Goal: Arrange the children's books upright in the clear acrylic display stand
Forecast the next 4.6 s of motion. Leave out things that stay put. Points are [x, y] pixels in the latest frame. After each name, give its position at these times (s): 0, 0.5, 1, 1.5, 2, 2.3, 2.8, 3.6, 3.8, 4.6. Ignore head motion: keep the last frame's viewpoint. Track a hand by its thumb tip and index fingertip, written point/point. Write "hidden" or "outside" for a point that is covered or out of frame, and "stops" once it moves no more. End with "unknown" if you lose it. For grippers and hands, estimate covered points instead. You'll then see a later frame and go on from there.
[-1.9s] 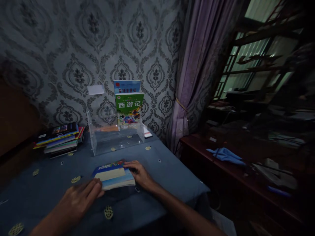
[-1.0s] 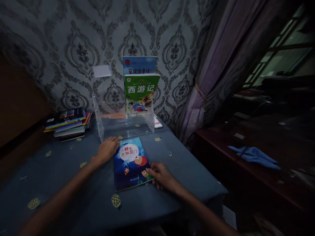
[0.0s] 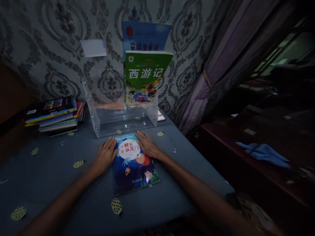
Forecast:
left hand: [116, 149]/[117, 140] [122, 150]/[121, 140] [152, 195]/[160, 179] [145, 182]/[151, 177] [121, 149]/[120, 140] [121, 149]/[121, 140] [121, 149]/[121, 140] [130, 175]/[132, 160] [133, 180]/[132, 160] [123, 148]/[118, 139]
right hand: [137, 141]/[134, 133] [136, 139]/[133, 133] [137, 140]/[134, 133] [144, 164]/[139, 153] [144, 168]/[138, 157] [128, 163]/[122, 153] [137, 150]/[138, 140] [140, 172]/[140, 155] [140, 171]/[140, 155] [132, 141]/[132, 133]

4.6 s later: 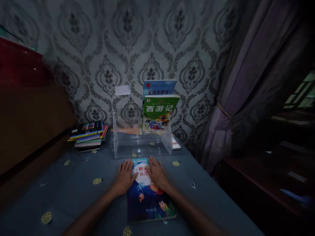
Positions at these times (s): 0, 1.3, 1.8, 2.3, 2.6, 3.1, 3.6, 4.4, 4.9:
left hand: [137, 172]/[133, 162] [134, 166]/[136, 166] [137, 173]/[133, 167] [135, 174]/[128, 161] [136, 174]/[129, 161] [131, 167]/[132, 161] [142, 200]/[138, 180] [155, 169]/[157, 162] [135, 176]/[132, 165]
right hand: [146, 166]/[146, 158] [154, 175]/[155, 166] [153, 181]/[151, 170] [141, 163]/[139, 158] [152, 171]/[152, 162] [150, 175]/[151, 164] [153, 188]/[151, 176] [154, 191]/[152, 177] [153, 208]/[152, 183]

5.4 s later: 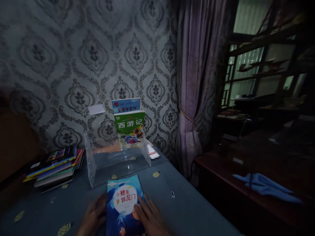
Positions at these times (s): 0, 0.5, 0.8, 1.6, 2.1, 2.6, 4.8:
blue children's book with cartoon carp cover: [125, 208] [128, 203] [131, 200] [133, 129] [130, 119] [131, 123] [130, 127]
left hand: [109, 201]/[108, 193] [113, 199]/[114, 189] [114, 194]/[115, 183] [122, 130]/[121, 127] [120, 121]/[120, 117] [120, 126]/[120, 125] [70, 155]/[78, 147]
right hand: outside/[132, 206] [140, 214]/[142, 188] [145, 196]/[138, 190] [143, 132]/[144, 131] [141, 120]/[140, 118] [142, 124]/[142, 124] [120, 185]/[115, 182]

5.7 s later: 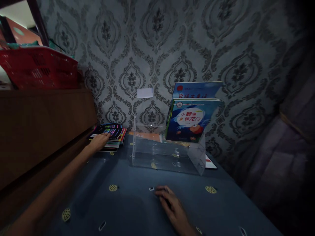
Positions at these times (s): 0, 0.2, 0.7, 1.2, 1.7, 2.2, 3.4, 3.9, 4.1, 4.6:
dark navy military sports magazine: [107, 132] [107, 148] [131, 207] [174, 225] [174, 229] [173, 228] [172, 235] [171, 231] [172, 232] outside
left hand: [106, 139]/[111, 136] [103, 161]/[111, 156] [116, 224]/[133, 216] [149, 232]/outside [149, 228]/outside [157, 216]/[162, 188] [176, 209]/[185, 200] [177, 207]/[181, 195] [178, 209]/[177, 192] outside
right hand: [160, 195]/[153, 196] [160, 197]/[154, 198] [160, 198]/[153, 195] [146, 208]/[140, 196] [169, 195]/[165, 182] [174, 189]/[166, 178] [167, 209]/[172, 186] outside outside outside

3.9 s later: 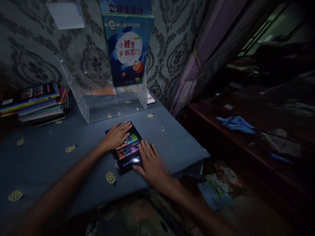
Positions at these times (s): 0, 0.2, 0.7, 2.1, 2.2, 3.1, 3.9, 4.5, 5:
dark navy military sports magazine: [126, 147] [127, 147] [124, 156] [125, 144] stops
left hand: [129, 133]/[133, 125] [130, 134]/[129, 125] [134, 191]/[133, 156] [108, 138]/[110, 130] [108, 139]/[110, 130] [107, 160]/[115, 148] [141, 149]/[148, 141] [130, 151]/[132, 137] [105, 134]/[109, 129]
right hand: [131, 166]/[137, 145] [132, 167]/[136, 145] [133, 181]/[136, 155] [117, 142]/[112, 133] [108, 142]/[104, 132] [129, 124]/[124, 120] [132, 116]/[126, 117] [127, 133]/[124, 123] [119, 182]/[112, 162]

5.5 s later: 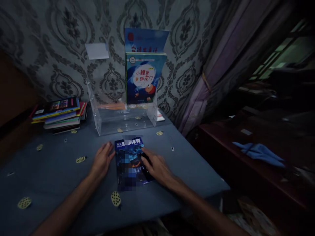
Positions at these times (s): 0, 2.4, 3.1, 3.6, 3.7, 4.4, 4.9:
dark navy military sports magazine: [133, 162] [137, 112] [147, 91] [144, 98] stops
left hand: [109, 145]/[111, 142] [126, 121]/[125, 112] [135, 101]/[135, 94] [133, 102]/[133, 102] stops

